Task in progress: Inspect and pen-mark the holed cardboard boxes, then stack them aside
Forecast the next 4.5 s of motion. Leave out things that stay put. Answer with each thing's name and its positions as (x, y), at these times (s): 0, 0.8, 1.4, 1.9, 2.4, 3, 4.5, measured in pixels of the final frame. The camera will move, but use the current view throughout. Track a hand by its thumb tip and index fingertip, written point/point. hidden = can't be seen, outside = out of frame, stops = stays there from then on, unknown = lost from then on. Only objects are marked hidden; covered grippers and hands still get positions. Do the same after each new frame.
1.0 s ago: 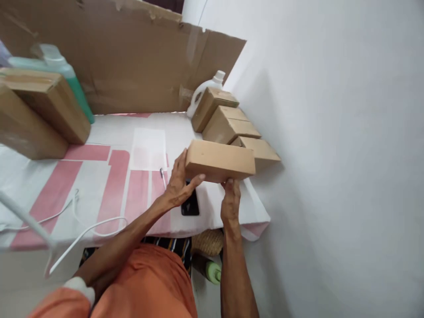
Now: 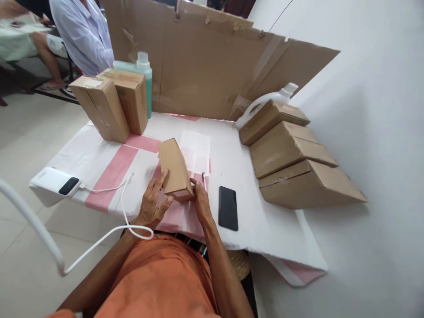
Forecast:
flat cardboard box with scorched hole: (175, 170) (187, 183) (173, 213) (173, 224) (173, 223) (178, 221) (176, 225)
pen: (204, 180) (204, 180) (204, 180) (204, 180) (204, 180) (205, 187) (194, 196)
left hand: (172, 197)/(168, 171) (168, 167)/(164, 160) (163, 192)/(163, 176) (167, 195)/(166, 181) (168, 195)/(167, 182) (170, 201)/(167, 183) (171, 208)/(166, 184)

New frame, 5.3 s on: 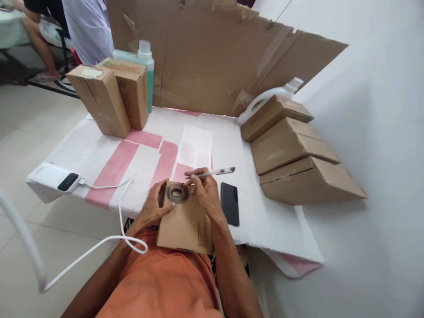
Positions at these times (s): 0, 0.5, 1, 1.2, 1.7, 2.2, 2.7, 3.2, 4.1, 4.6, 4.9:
flat cardboard box with scorched hole: (185, 219) (185, 216) (187, 207) (191, 200) (188, 199) (201, 193) (205, 188) (205, 189) (174, 205) (190, 199) (193, 199)
pen: (211, 174) (212, 180) stops
black smartphone: (230, 204) (230, 204) (231, 202) (231, 204) (237, 197) (188, 190) (189, 193) (189, 193) (203, 194) (231, 206) (227, 205)
left hand: (173, 204)/(167, 180) (173, 203)/(166, 180) (175, 194)/(168, 173) (179, 188)/(172, 168) (179, 188)/(171, 168) (176, 187)/(173, 170) (178, 187)/(173, 169) (178, 190)/(172, 169) (178, 188)/(170, 169) (178, 188)/(171, 168) (172, 185)/(167, 170)
right hand: (193, 174)/(191, 176) (210, 192)/(211, 193) (218, 206)/(236, 207) (221, 204)/(228, 206) (227, 194)/(215, 193) (195, 182)/(176, 188) (197, 185)/(179, 188) (198, 184)/(179, 186) (217, 187)/(190, 189) (240, 199)/(232, 207) (234, 203)/(232, 206)

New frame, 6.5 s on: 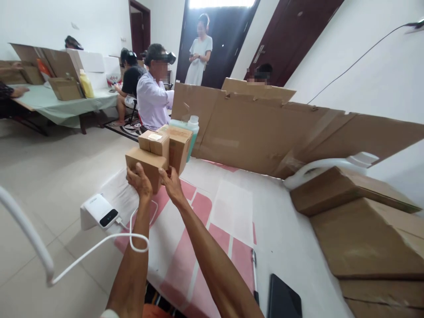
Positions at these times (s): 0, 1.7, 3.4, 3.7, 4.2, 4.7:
taped cardboard box with corner hole: (384, 300) outside (215, 224) (227, 228) (254, 285) outside
right hand: (159, 167)/(162, 168) outside (241, 254)/(225, 243) (252, 259)/(231, 252) (278, 302)/(262, 298) (266, 304)/(255, 263)

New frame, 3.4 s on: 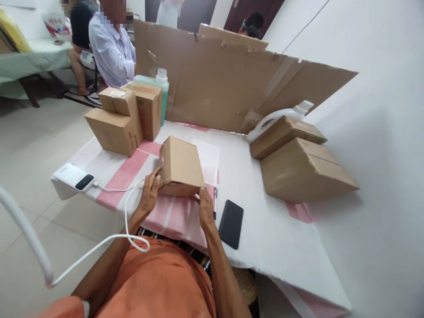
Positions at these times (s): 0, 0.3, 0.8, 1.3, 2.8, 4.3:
taped cardboard box with corner hole: (181, 167) (188, 167) (200, 191) (186, 233) (200, 268) (175, 244)
pen: (215, 203) (215, 203) (215, 203) (215, 203) (215, 203) (256, 250)
left hand: (157, 175)/(162, 168) (179, 194)/(177, 175) (187, 183)/(181, 164) (168, 195)/(175, 182) (181, 215)/(181, 212) (173, 201)/(181, 205)
right hand: (203, 186)/(194, 184) (211, 189)/(198, 190) (220, 204)/(213, 207) (209, 203)/(208, 186) (206, 219)/(196, 198) (201, 217)/(198, 212)

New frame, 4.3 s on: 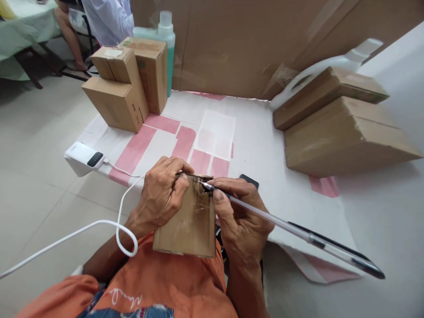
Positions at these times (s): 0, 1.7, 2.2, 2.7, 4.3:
taped cardboard box with corner hole: (187, 219) (189, 189) (206, 163) (211, 159) (102, 122)
pen: (288, 226) (228, 181) stops
left hand: (183, 174)/(192, 178) (162, 146)/(182, 148) unknown
right hand: (215, 190)/(213, 185) (201, 217)/(202, 188) (229, 173)/(235, 160) (219, 168)/(220, 156) (112, 136)/(116, 132)

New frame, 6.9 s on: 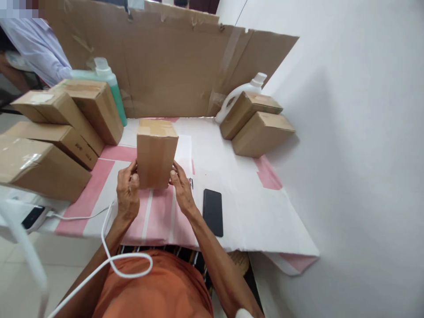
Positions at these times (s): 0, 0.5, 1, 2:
taped plain cardboard box: (156, 153) (154, 176) (154, 178) (145, 189)
left hand: (135, 174)/(138, 160) (119, 182)/(125, 172) (128, 171)/(142, 168) (163, 222)/(142, 181)
right hand: (173, 170)/(170, 158) (169, 200)/(173, 185) (148, 212)/(179, 188) (200, 189)/(181, 191)

